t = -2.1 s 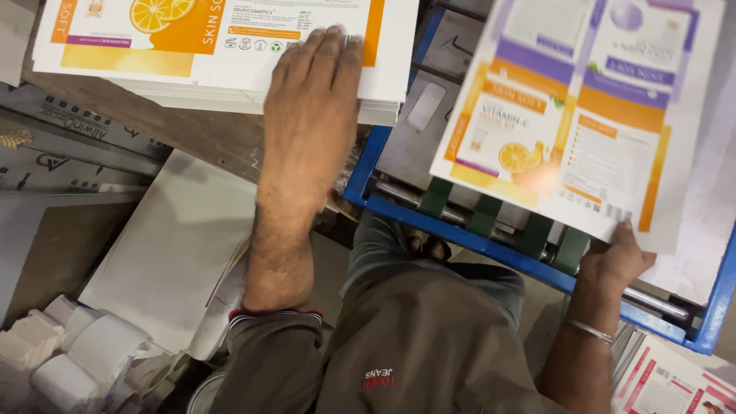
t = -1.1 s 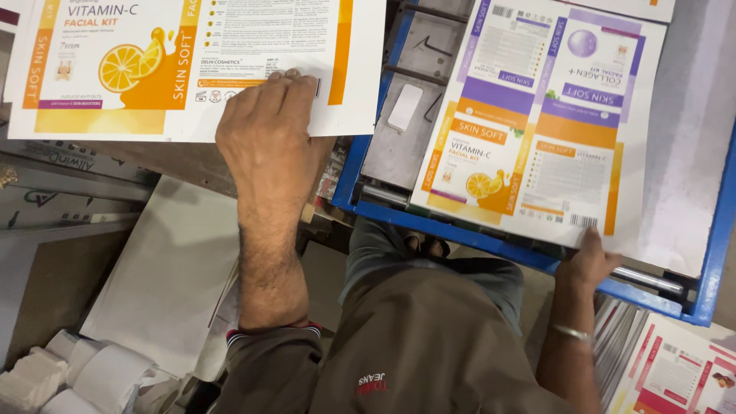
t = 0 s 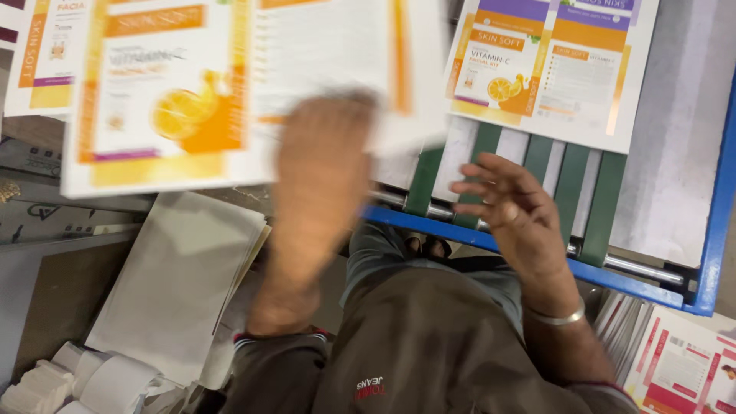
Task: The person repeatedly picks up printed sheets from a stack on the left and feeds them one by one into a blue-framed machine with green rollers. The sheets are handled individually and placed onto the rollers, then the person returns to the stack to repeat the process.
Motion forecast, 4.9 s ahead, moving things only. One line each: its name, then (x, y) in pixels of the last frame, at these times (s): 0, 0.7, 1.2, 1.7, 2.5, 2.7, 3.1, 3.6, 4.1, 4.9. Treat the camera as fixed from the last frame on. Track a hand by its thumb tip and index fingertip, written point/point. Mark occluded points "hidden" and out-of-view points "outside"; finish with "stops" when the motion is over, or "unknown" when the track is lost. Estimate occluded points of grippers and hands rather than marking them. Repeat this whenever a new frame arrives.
printed orange and purple carton sheet: (253, 75) (528, 64) (541, 123) (532, 97) (527, 76) (527, 76) (527, 76) (527, 76) (527, 76) hidden
printed orange and purple carton sheet: (44, 58) (44, 58) (178, 18) (185, 31) (164, 78) (250, 127) (414, 144) (526, 173) (515, 188) (514, 136)
printed orange and purple carton sheet: hidden hidden hidden hidden hidden (49, 85) (49, 85) (174, 110) (170, 101) (175, 97)
left hand: (361, 150)/(373, 97) (331, 97)/(299, 38) (303, 72)/(297, 42) (312, 86)/(297, 57) (292, 112)/(296, 61) (447, 189)/(452, 130) (410, 198)/(390, 131) (312, 139)/(309, 104) (294, 141)/(291, 106) (291, 141)/(295, 106)
right hand: (510, 203)/(492, 163) (603, 184)/(625, 174) (595, 250)/(614, 236) (601, 203)/(619, 195) (547, 192)/(532, 180) (529, 202)/(506, 173) (575, 190)/(585, 160) (617, 260)/(637, 251) (591, 276)/(604, 263) (565, 221)/(554, 214)

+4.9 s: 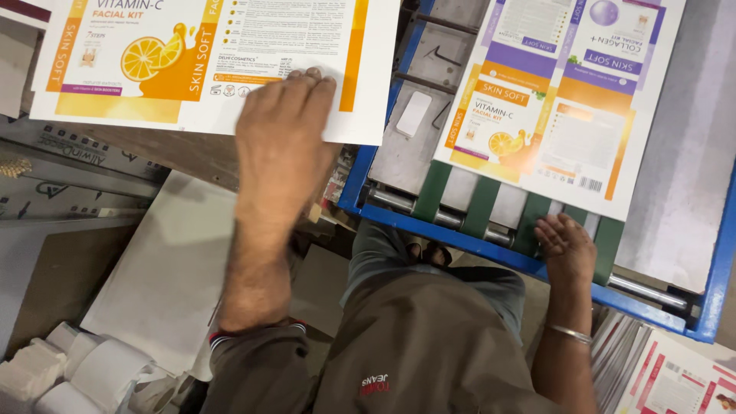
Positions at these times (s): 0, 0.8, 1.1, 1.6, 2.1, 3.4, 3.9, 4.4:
printed orange and purple carton sheet: (219, 60) (404, 91) (524, 89) (547, 159) (553, 137) (584, 41) stops
printed orange and purple carton sheet: hidden (216, 61) (216, 61) (216, 61) (233, 62) (458, 110) (567, 128) (551, 168)
printed orange and purple carton sheet: hidden hidden hidden hidden hidden (210, 91) (228, 82) (227, 88)
left hand: (321, 113)/(329, 78) (462, 242)/(451, 177) (362, 113)/(344, 64) (348, 105)/(333, 68) (327, 108)/(336, 90) (481, 214)/(472, 149) (381, 96)/(365, 63) (356, 118)/(360, 104)
right hand: (573, 217)/(562, 211) (557, 175)/(553, 142) (611, 202)/(628, 182) (602, 274)/(620, 258) (609, 240)/(622, 236) (587, 182)/(589, 147) (636, 232)/(655, 217) (601, 287)/(616, 272)

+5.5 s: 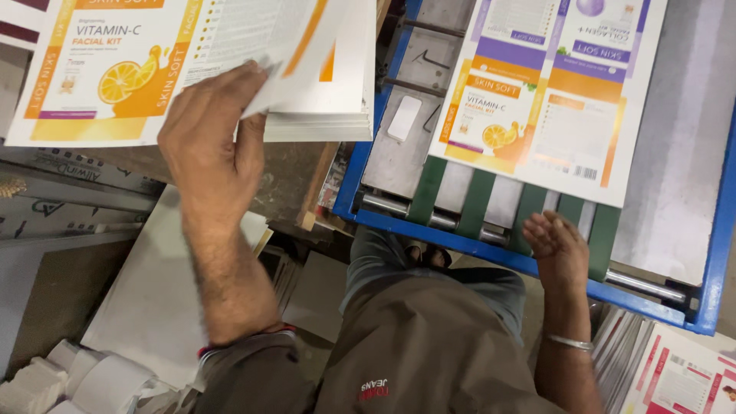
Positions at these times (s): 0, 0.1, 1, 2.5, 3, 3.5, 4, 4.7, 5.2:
printed orange and purple carton sheet: (184, 63) (207, 75) (552, 91) (538, 95) (538, 95) (538, 95) (538, 95) hidden hidden
printed orange and purple carton sheet: (339, 75) (339, 75) (339, 75) (194, 82) (168, 114) (372, 201) (545, 183) (530, 189) (537, 158)
printed orange and purple carton sheet: hidden hidden hidden hidden outside outside (191, 132) (196, 143) (198, 131)
left hand: (269, 108)/(275, 69) (304, 125)/(308, 83) (358, 120)/(333, 79) (310, 139)/(310, 117) (289, 153)/(293, 118) (419, 322)/(416, 263) (300, 170)/(293, 143) (284, 165)/(293, 154) (301, 165)/(304, 151)
right hand: (558, 216)/(546, 208) (554, 208)/(539, 194) (622, 214)/(642, 195) (572, 210)/(562, 202) (516, 219)/(502, 198) (535, 221)/(543, 189) (602, 271)/(621, 261) (599, 271)/(617, 263) (570, 245)/(562, 235)

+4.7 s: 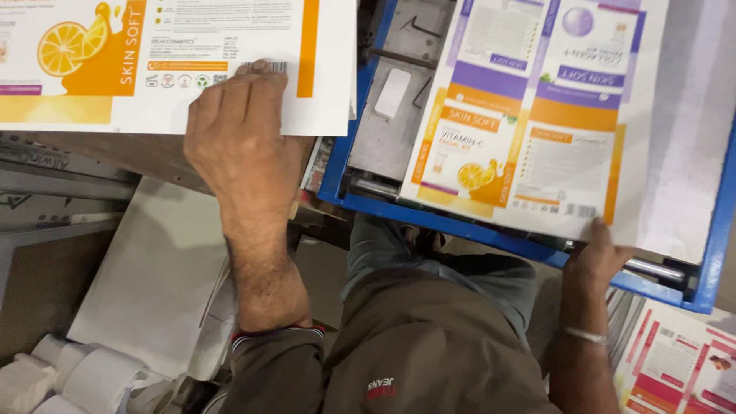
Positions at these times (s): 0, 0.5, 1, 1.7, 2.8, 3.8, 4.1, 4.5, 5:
printed orange and purple carton sheet: (538, 106) (549, 60) (549, 60) (549, 60) hidden hidden hidden hidden hidden
printed orange and purple carton sheet: (161, 60) (162, 43) (139, 49) (458, 77) (538, 91) (571, 8) stops
printed orange and purple carton sheet: hidden hidden (319, 68) (319, 68) (155, 30) outside outside (302, 12) (540, 46)
left hand: (267, 98)/(276, 82) (285, 97)/(287, 77) (269, 92)/(269, 49) (407, 214)/(388, 156) (267, 86)/(273, 69) (263, 81)/(249, 37) (248, 75)/(237, 36) (386, 145)/(392, 89) (324, 117)/(296, 60)
right hand: (599, 219)/(617, 211) (569, 195)/(561, 186) (530, 192)/(515, 178) (570, 163)/(579, 134) (602, 198)/(616, 191) (513, 186)/(500, 177) (505, 184)/(491, 174) (479, 182)/(456, 142) (590, 173)/(611, 153)

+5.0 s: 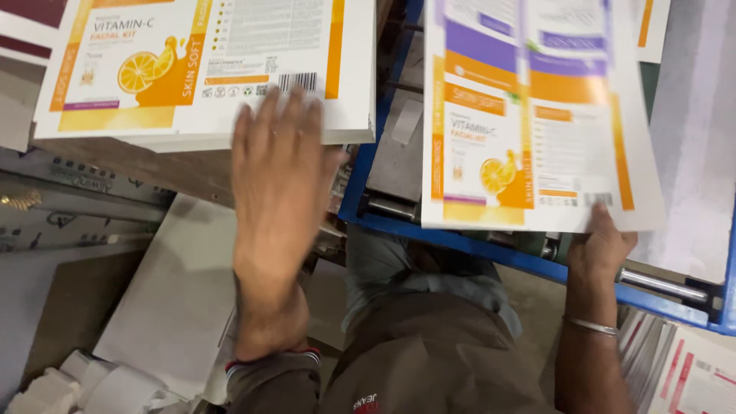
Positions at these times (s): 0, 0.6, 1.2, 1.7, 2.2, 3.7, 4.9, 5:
printed orange and purple carton sheet: (535, 92) (549, 114) (540, 64) (540, 64) hidden hidden hidden hidden
printed orange and purple carton sheet: (207, 60) (211, 64) (219, 85) (350, 95) (533, 78) outside stops
printed orange and purple carton sheet: hidden hidden hidden (144, 95) (144, 95) (215, 69) (572, 101) (573, 119)
left hand: (343, 153)/(321, 106) (292, 134)/(295, 109) (303, 140)/(305, 98) (508, 202)/(503, 162) (355, 108)/(336, 67) (306, 132)/(318, 79) (328, 109)/(325, 68) (325, 111)/(326, 78)
right hand: (597, 204)/(618, 186) (600, 215)/(612, 206) (561, 194)/(550, 190) (547, 159)/(535, 118) (631, 194)/(650, 173) (574, 207)/(561, 200) (646, 213)/(667, 205) (641, 233)/(665, 229)

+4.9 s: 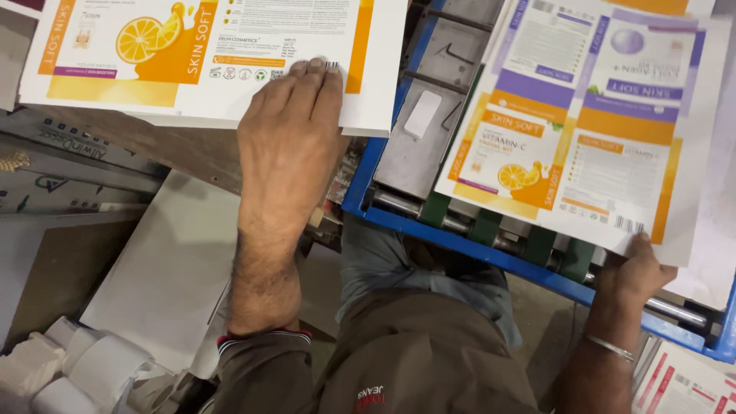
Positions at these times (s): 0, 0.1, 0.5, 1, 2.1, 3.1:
printed orange and purple carton sheet: (581, 115) (580, 133) (550, 176) (566, 126) (663, 59) (663, 59)
printed orange and purple carton sheet: (213, 55) (213, 59) (213, 68) (212, 62) (427, 81) (556, 175)
printed orange and purple carton sheet: hidden hidden hidden hidden (122, 43) (205, 50)
left hand: (332, 112)/(332, 71) (329, 115)/(332, 82) (306, 118)/(320, 101) (324, 117)/(330, 98) (508, 257)/(502, 193) (317, 111)/(328, 87)
right hand: (640, 235)/(661, 228) (633, 253)/(657, 251) (600, 300)/(621, 284) (616, 243)/(631, 234) (555, 186)/(549, 149) (602, 300)/(626, 284)

